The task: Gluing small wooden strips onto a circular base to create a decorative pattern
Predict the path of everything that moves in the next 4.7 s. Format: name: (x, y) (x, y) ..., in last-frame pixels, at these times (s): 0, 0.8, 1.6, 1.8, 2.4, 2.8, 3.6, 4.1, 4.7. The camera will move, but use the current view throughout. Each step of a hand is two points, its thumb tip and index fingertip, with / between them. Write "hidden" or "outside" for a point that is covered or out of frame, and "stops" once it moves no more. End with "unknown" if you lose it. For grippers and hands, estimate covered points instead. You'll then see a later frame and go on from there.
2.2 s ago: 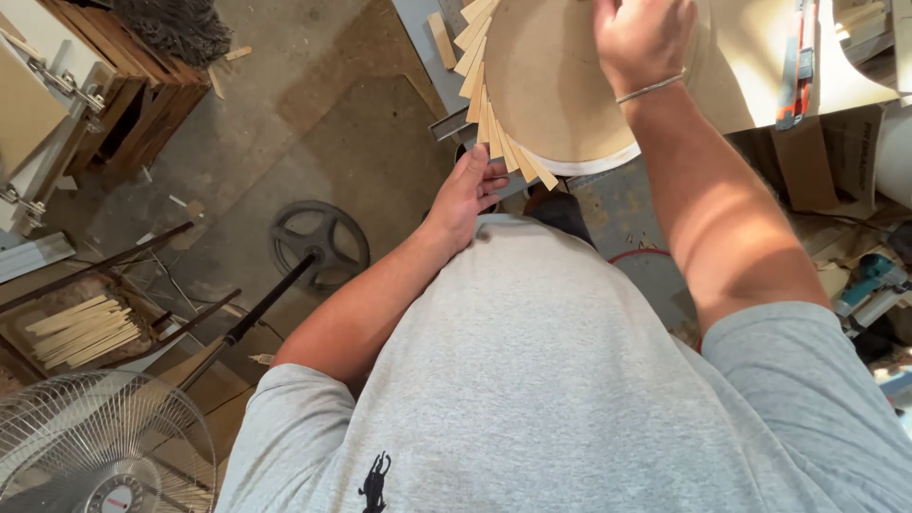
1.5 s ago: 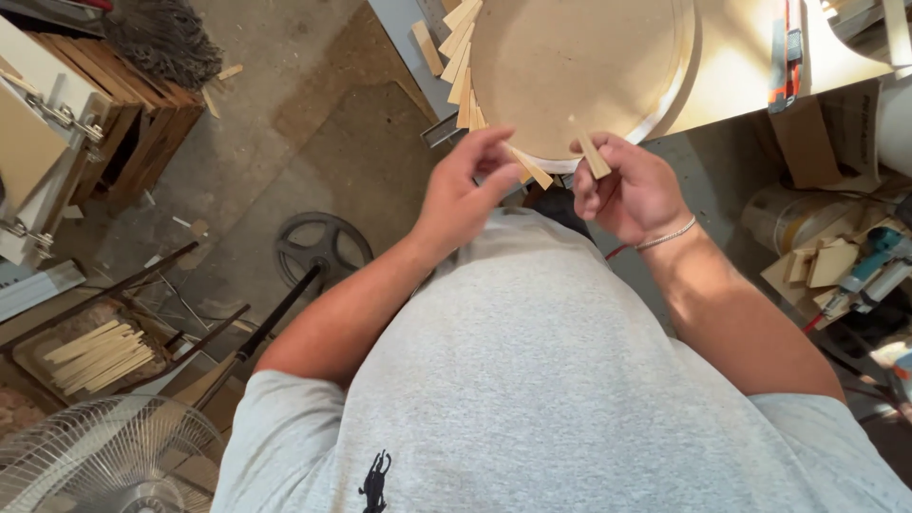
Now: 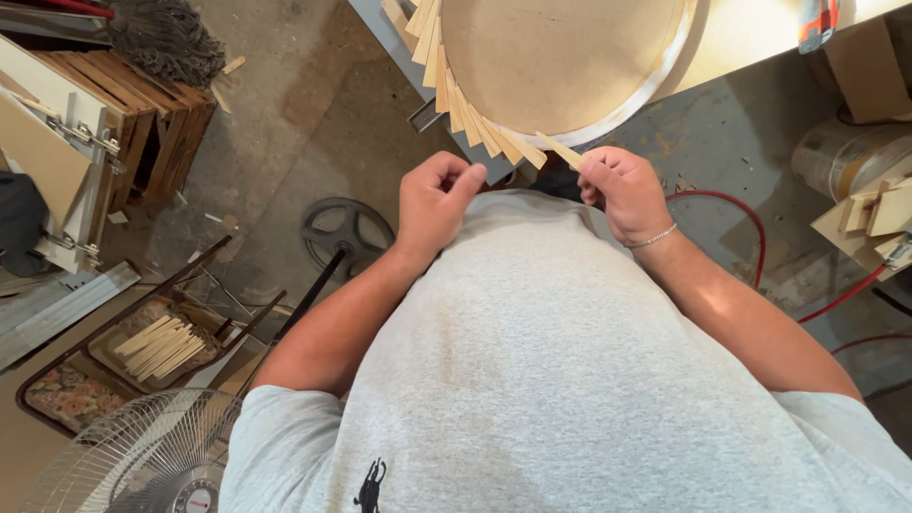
small light wooden strip: (563, 151) (544, 151) stops
left hand: (482, 170)/(476, 178) (515, 147)/(509, 144) (534, 146)/(515, 148) (533, 143)/(514, 146) (534, 141)/(514, 147) (534, 143)/(514, 150) (534, 142)/(516, 147) (533, 141)/(515, 147) (533, 140)/(515, 140)
right hand: (582, 164)/(579, 173) (563, 162)/(563, 167) (558, 163)/(559, 169) stops

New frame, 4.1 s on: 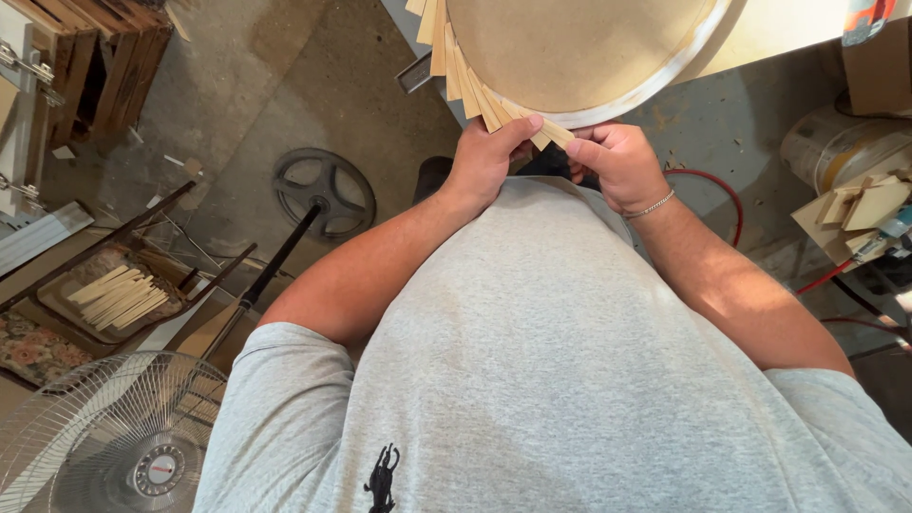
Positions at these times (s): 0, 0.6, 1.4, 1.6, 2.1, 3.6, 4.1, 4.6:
small light wooden strip: (551, 130) (552, 131) (543, 128) (543, 128) (530, 125) stops
left hand: (548, 116)/(525, 119) (548, 114)/(524, 111) (510, 118)/(515, 114) (513, 130)/(519, 114) (515, 129)/(520, 118) (513, 129)/(517, 122) (505, 124)/(504, 124) (497, 113)/(501, 106)
right hand: (567, 143)/(568, 150) (567, 143)/(566, 151) (595, 132)/(602, 145) (553, 116)/(562, 120) (538, 122)/(550, 126) (537, 117)/(550, 127) (536, 123)/(550, 125) (524, 148)/(547, 118)

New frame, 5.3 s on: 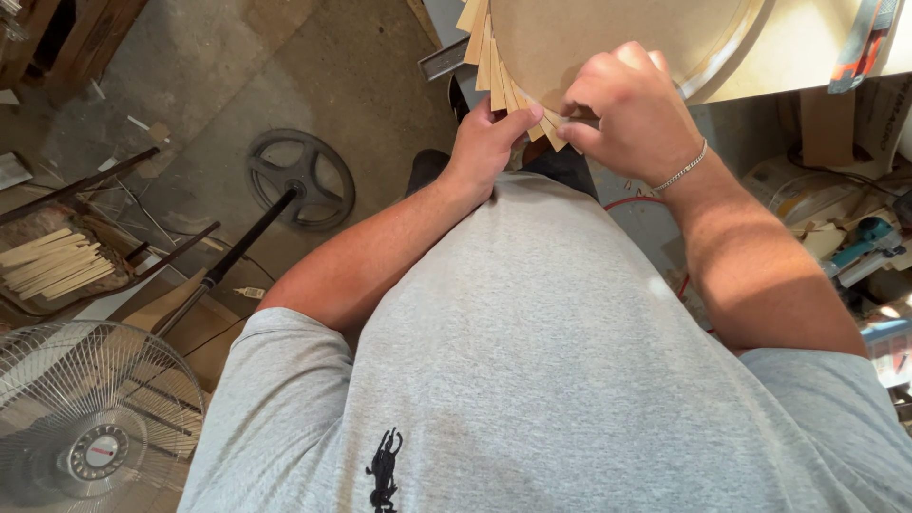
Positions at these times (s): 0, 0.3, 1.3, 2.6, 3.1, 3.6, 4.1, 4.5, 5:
small light wooden strip: (556, 120) (556, 121) (558, 123) (560, 123) (561, 125) (561, 128) (566, 136) (566, 136) hidden
left hand: (537, 110)/(531, 106) (540, 116)/(538, 101) (543, 124)/(547, 110) (545, 127)/(547, 113) (551, 125)/(549, 121) (549, 124)/(549, 114) (463, 112)/(470, 119) (523, 154)/(529, 134) (545, 172)/(567, 136)
right hand: (561, 132)/(577, 123) (564, 126)/(577, 128) (558, 124)/(578, 120) (560, 123)/(581, 125) (540, 114)/(576, 109) (545, 108)/(580, 106) (543, 109)/(579, 102) (586, 143)/(600, 109) (591, 151)/(584, 133)

